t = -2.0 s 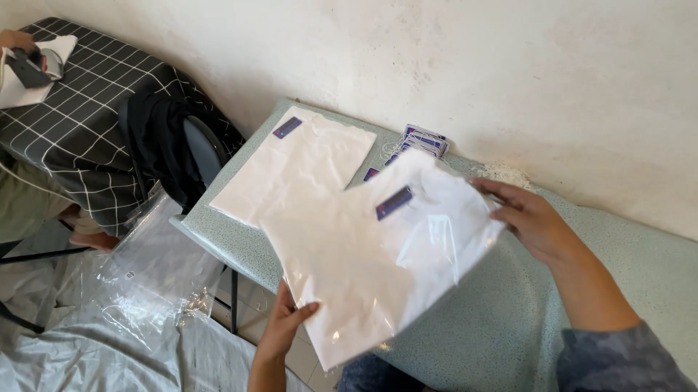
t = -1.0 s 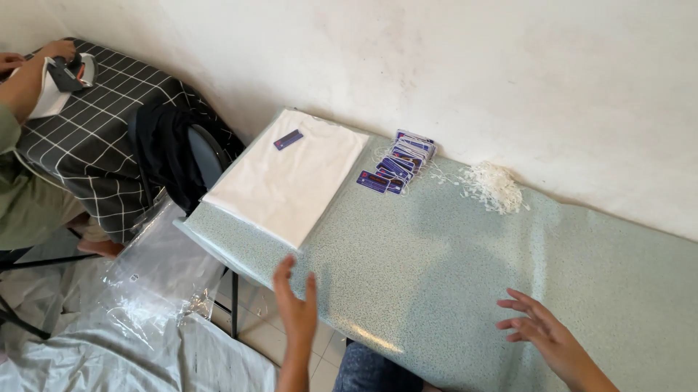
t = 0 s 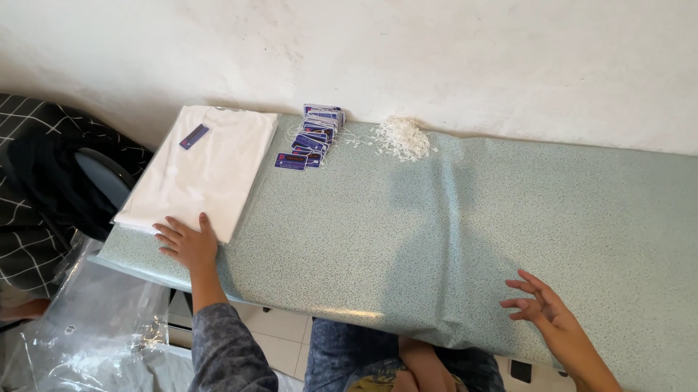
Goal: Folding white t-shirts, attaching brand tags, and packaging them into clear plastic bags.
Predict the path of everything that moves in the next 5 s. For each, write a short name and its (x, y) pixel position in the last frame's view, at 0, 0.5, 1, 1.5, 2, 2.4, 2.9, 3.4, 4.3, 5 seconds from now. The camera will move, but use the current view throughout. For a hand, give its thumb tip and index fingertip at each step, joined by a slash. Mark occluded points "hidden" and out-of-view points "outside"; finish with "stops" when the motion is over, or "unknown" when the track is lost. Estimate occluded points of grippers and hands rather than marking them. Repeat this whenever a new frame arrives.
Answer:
bagged white t-shirt with tag: (201, 171) (201, 171) (201, 171) (201, 171) (201, 176) (262, 250) (369, 239) (388, 229) (432, 267) (433, 256)
left hand: (201, 214)/(165, 219) (203, 214)/(169, 219) (210, 216)/(171, 221) (232, 234)/(227, 230) (204, 224)/(217, 233) (263, 331)/(276, 337) (392, 354)/(394, 329) (318, 302)/(310, 284) (313, 261)/(297, 242) (310, 259)/(301, 245)
right hand: (521, 300)/(518, 270) (504, 310)/(504, 284) (463, 308)/(461, 285) (460, 302)/(457, 280) (425, 285)/(421, 265) (342, 195)/(337, 199) (429, 168)/(437, 149) (429, 203)/(442, 171) (383, 237)/(374, 219) (308, 155)/(316, 133)

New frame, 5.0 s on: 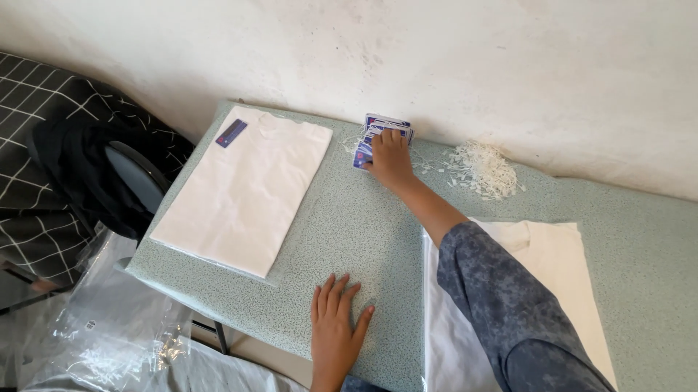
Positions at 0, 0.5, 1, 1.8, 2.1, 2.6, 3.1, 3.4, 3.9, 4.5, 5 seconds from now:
stack of purple brand tags: (381, 139) (377, 145) (373, 150) (386, 206) (381, 249) (377, 257) (379, 253) (384, 250) (380, 251) (369, 273) (394, 312)
left hand: (371, 307)/(359, 285) (368, 306)/(357, 286) (368, 305)/(358, 287) (337, 271)/(329, 245) (359, 237)/(355, 215) (374, 240)/(367, 224) (394, 239)/(369, 217) (397, 248)/(370, 220) (392, 244)/(366, 221) (408, 272)/(366, 251) (416, 297)/(402, 281)
right hand: (363, 166)/(376, 143) (367, 162)/(390, 126) (366, 169)/(379, 146) (381, 225)/(381, 190) (378, 268)/(373, 220) (370, 283)/(370, 232) (373, 278)/(378, 229) (370, 274)/(380, 226) (367, 271)/(375, 231) (377, 294)/(379, 256) (411, 354)/(402, 273)

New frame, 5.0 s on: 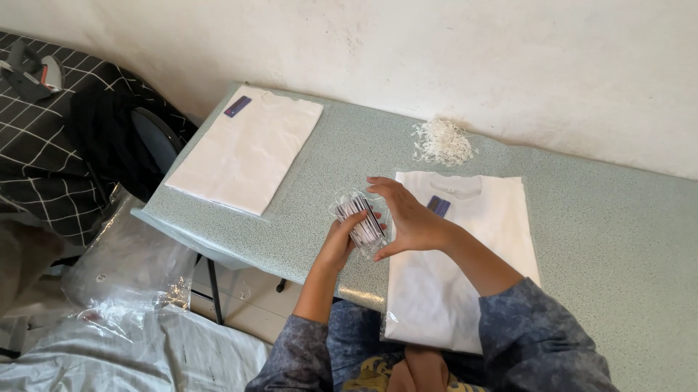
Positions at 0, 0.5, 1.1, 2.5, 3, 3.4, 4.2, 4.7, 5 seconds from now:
bagged white t-shirt with tag: (464, 258) (464, 258) (464, 258) (464, 258) (464, 258) (464, 258) (458, 262) (539, 277) (546, 270)
stack of purple brand tags: (360, 221) (365, 227) (357, 210) (371, 122) stops
left hand: (375, 203)/(371, 208) (385, 220)/(378, 217) (376, 191)/(357, 199) (356, 231)/(342, 215) (355, 231)/(340, 216) (348, 230)/(338, 214) (415, 273)/(403, 245) (481, 280)/(468, 247) (444, 295)/(446, 265)
right hand: (375, 261)/(368, 193) (366, 256)/(351, 202) (359, 236)/(364, 201) (376, 128)/(385, 99) (395, 128)/(399, 88) (514, 236)/(519, 197) (491, 312)/(504, 282) (558, 331)/(574, 308) (576, 285)/(581, 266)

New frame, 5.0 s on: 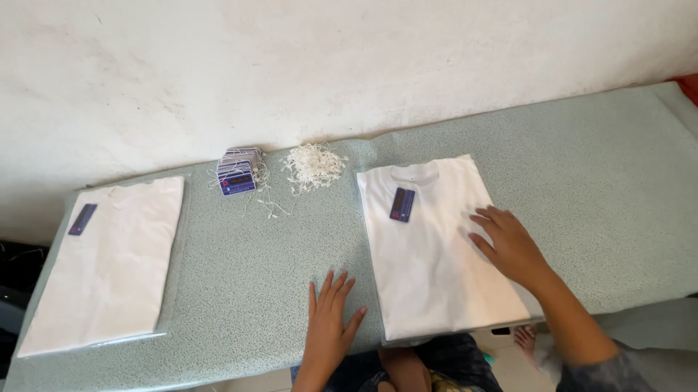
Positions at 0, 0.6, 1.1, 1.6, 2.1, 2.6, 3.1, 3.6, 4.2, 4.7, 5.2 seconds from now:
bagged white t-shirt with tag: (442, 246) (442, 246) (442, 246) (437, 246) (381, 307) (139, 264) (109, 256) (116, 255) stops
white t-shirt without tag: hidden (596, 167) (596, 167) (596, 167) (596, 167) (596, 167) (596, 167) (588, 180) (540, 198) (478, 235) (439, 235)
left hand: (366, 309)/(357, 280) (372, 323)/(362, 295) (362, 317)/(358, 294) (371, 284)/(366, 264) (307, 325)/(303, 279) (35, 315)/outside (147, 301)/(111, 297) (387, 367)/(395, 356) (510, 331)/(516, 318) (464, 280)/(449, 248) (391, 274)/(361, 254)
right hand: (469, 238)/(467, 218) (362, 160)/(368, 146) (366, 142)/(372, 131) (517, 250)/(530, 236) (445, 287)/(437, 256) (198, 248)/(206, 215) (249, 319)/(229, 289) (560, 220)/(558, 204) (506, 234)/(530, 212) (482, 267)/(487, 230) (448, 268)/(445, 234)

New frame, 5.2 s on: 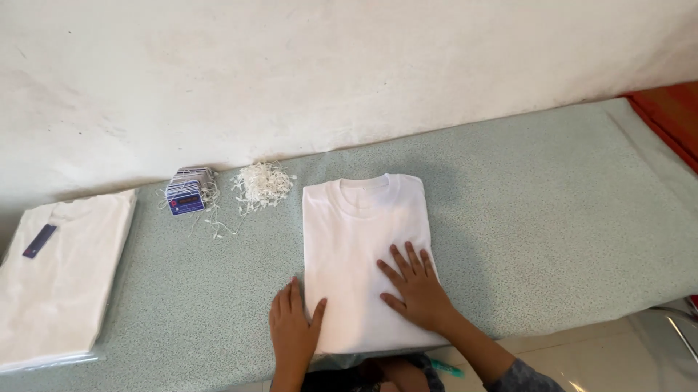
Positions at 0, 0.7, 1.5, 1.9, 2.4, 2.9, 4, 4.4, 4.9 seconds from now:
white t-shirt without tag: (369, 261) (340, 281) (482, 204) (415, 226) (369, 257) (372, 254) (352, 270) (357, 239) (362, 241)
left hand: (323, 302)/(295, 280) (274, 331)/(250, 308) (327, 347)/(324, 319) (253, 314)/(288, 289) (204, 348)/(165, 333) (304, 328)/(304, 320) (141, 256)/(149, 243) (264, 227)/(250, 198) (264, 365)/(274, 346)
right hand: (382, 295)/(378, 260) (364, 217)/(366, 202) (565, 174)/(566, 168) (267, 309)/(246, 292) (366, 355)/(353, 337) (435, 253)/(442, 227) (476, 178)/(470, 176) (453, 200)/(457, 172) (514, 247)/(519, 239)

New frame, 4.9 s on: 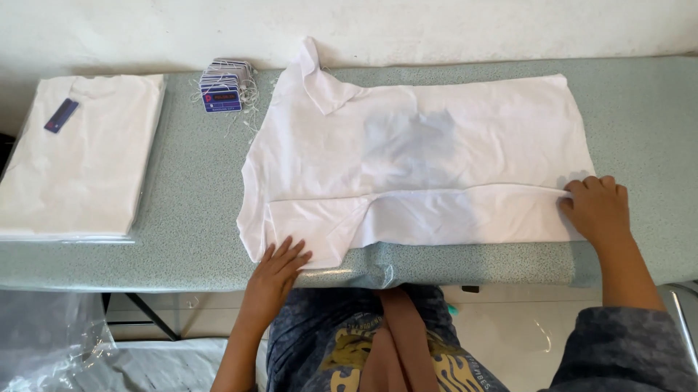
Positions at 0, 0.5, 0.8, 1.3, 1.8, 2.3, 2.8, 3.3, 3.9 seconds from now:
white t-shirt without tag: (412, 166) (419, 198) (409, 199) (424, 184) (417, 169) (413, 175) (417, 183) (410, 177) (410, 177)
left hand: (299, 270)/(311, 254) (257, 347)/(256, 326) (257, 376)/(255, 369) (273, 142)/(277, 135) (263, 259)/(246, 248) (229, 248)/(231, 241) (378, 254)/(381, 231) (386, 263)/(376, 226) (289, 253)/(262, 225)
right hand: (563, 199)/(569, 191) (629, 285)/(616, 275) (634, 295)/(623, 287) (615, 196)/(610, 195) (604, 198)/(620, 193) (611, 201)/(621, 196) (479, 215)/(497, 195) (556, 219)/(588, 208) (564, 221)/(595, 209)

